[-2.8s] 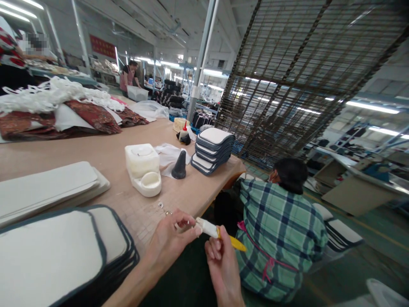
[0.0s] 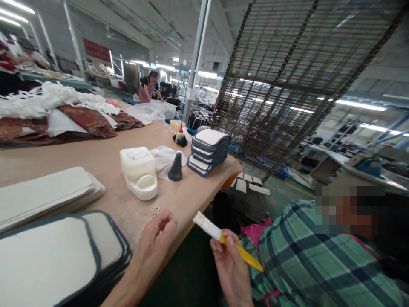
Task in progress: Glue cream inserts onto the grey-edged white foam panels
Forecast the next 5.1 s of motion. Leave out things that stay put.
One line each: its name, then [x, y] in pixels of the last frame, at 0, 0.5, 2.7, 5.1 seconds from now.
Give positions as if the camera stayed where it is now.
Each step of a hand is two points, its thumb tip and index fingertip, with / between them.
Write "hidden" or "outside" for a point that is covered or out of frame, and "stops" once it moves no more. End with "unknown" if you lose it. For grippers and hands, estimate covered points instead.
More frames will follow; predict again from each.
yellow-handled glue brush: [227, 240] [227, 247] hidden [209, 204]
left hand: [175, 218]/[174, 231] [190, 228]/[193, 221] unknown
right hand: [232, 238]/[227, 234] [225, 248]/[223, 239] [93, 235]/[96, 224] [148, 178]/[153, 185]

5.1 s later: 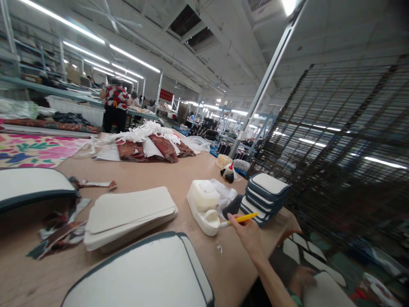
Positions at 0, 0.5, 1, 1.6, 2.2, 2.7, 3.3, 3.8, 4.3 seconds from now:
yellow-handled glue brush: [310, 271] [234, 224] [234, 203] [119, 185] [131, 193] [160, 194] [176, 198] [77, 274] [202, 230]
right hand: [231, 214]/[230, 221] [228, 226]/[225, 227] [220, 204]/[220, 203] [107, 188]/[110, 192] [122, 194]/[124, 200] [154, 196]/[156, 199] [167, 194]/[166, 197] [53, 288]/[64, 296] [186, 232]/[191, 235]

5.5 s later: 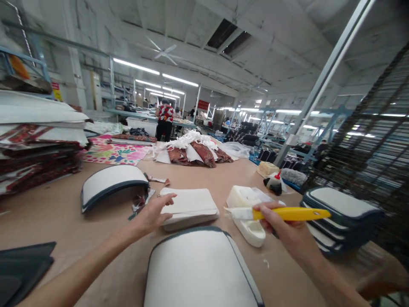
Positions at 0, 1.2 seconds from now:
cream insert sheet: [189, 201] [215, 235]
left hand: [171, 216]/[177, 197] [137, 229]/[138, 193]

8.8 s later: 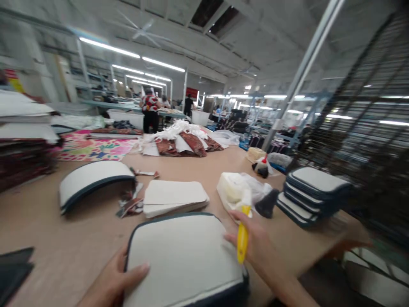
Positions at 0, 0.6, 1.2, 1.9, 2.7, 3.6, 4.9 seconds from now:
yellow-handled glue brush: [243, 229] [219, 242] [217, 239] [239, 228] hidden hidden [234, 232]
cream insert sheet: [184, 258] [172, 268] [173, 272] [170, 240] [213, 210] [229, 213] [169, 258]
grey-edged white foam panel: [184, 258] [181, 266] [183, 282] stops
left hand: [148, 264]/[147, 235] [119, 285]/[129, 244] [129, 280]/[130, 285] [161, 221]/[162, 211] [194, 192]/[198, 180] [214, 183]/[213, 177] [102, 298]/[114, 270]
right hand: [225, 237]/[225, 217] [204, 260]/[202, 236] [201, 261]/[202, 229] [220, 233]/[223, 215] [221, 229]/[217, 213] unknown

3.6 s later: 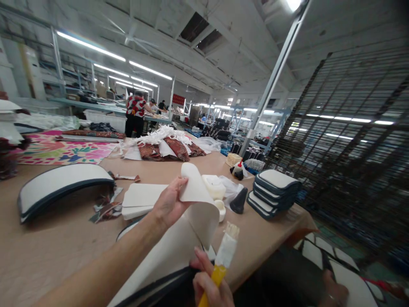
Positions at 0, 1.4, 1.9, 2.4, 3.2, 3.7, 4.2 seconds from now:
yellow-handled glue brush: hidden [200, 215] [203, 215] [206, 215] [215, 219] [216, 226] [217, 231]
cream insert sheet: [199, 203] [146, 243] [158, 247] [157, 247] [159, 248] [162, 242] [172, 240]
left hand: [189, 180]/[188, 175] [81, 285]/[93, 263] [101, 290]/[103, 261] [100, 292]/[106, 259] [116, 268]/[113, 248] unknown

